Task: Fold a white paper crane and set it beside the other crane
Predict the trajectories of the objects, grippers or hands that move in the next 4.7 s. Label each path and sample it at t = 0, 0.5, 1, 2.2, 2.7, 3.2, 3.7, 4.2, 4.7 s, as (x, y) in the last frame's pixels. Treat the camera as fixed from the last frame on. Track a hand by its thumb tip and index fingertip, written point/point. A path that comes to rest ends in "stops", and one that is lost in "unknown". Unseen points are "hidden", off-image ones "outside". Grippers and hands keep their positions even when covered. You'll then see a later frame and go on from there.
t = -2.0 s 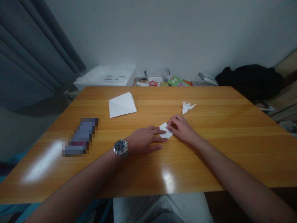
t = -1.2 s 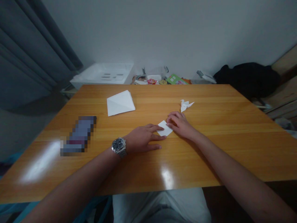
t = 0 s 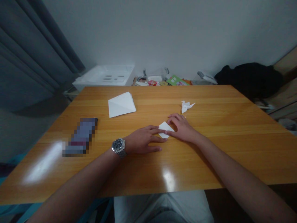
small folded white paper square: (166, 129) (165, 129) (164, 130) (161, 133) (162, 132) (162, 131) (163, 130) (164, 130) (166, 131)
left hand: (161, 151)/(168, 142) (162, 150)/(169, 140) (159, 136)/(163, 132) (159, 131)/(157, 131) (160, 135)/(158, 133) (160, 133)/(157, 133) (160, 132)/(158, 132) (161, 135)/(163, 132) (165, 141)/(167, 133)
right hand: (165, 132)/(169, 125) (169, 124)/(167, 123) (166, 130)/(163, 129) (164, 134)/(159, 132) (166, 133)/(163, 132) (167, 130)/(166, 132) (167, 130)/(166, 131) (167, 128)/(166, 129) (168, 125)/(168, 125)

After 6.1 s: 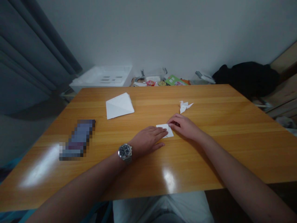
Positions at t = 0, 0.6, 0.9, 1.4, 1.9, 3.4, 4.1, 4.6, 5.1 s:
right hand: (170, 124)/(168, 125) (171, 128)/(171, 129) (172, 132)/(172, 132) (173, 134)/(172, 133) (174, 136)/(174, 135) (170, 130)/(162, 124) (170, 133)/(162, 125) (169, 137)/(162, 125) (168, 138)/(161, 126)

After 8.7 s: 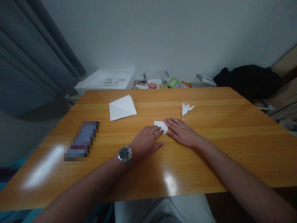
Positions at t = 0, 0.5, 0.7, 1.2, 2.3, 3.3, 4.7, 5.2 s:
left hand: (164, 144)/(164, 132) (164, 145)/(164, 131) (164, 145)/(164, 131) (164, 145)/(166, 132) (164, 145)/(164, 132) (162, 138)/(163, 129) (160, 136)/(159, 128) (159, 136)/(160, 130)
right hand: (168, 133)/(164, 121) (167, 133)/(163, 121) (168, 132)/(164, 121) (165, 137)/(160, 124) (167, 133)/(163, 121) (168, 133)/(164, 121) (168, 134)/(163, 128) (169, 134)/(163, 132)

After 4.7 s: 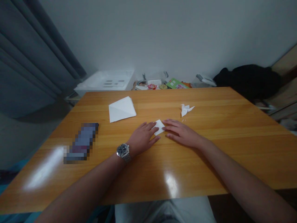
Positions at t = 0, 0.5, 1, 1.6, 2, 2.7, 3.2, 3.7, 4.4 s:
small folded white paper square: (159, 127) (160, 130) (161, 130) (161, 128) (163, 128) (163, 131) (163, 130) (163, 131) (165, 132)
left hand: (159, 138)/(159, 130) (158, 137)/(160, 131) (158, 136)/(160, 130) (157, 127)/(158, 128) (155, 126)/(154, 120) (161, 139)/(164, 133) (161, 137)/(163, 132) (162, 140)/(162, 138) (165, 148)/(168, 140)
right hand: (168, 136)/(162, 130) (168, 135)/(162, 133) (167, 134)/(163, 134) (166, 130)/(165, 127) (169, 127)/(166, 125) (167, 130)/(164, 127) (170, 137)/(165, 132) (170, 132)/(168, 133) (171, 129)/(169, 131)

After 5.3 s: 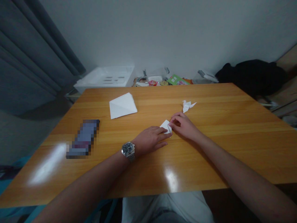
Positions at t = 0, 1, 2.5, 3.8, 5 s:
right hand: (170, 124)/(171, 124) (170, 123)/(171, 124) (170, 123)/(171, 124) (167, 125)/(168, 117) (170, 118)/(166, 113)

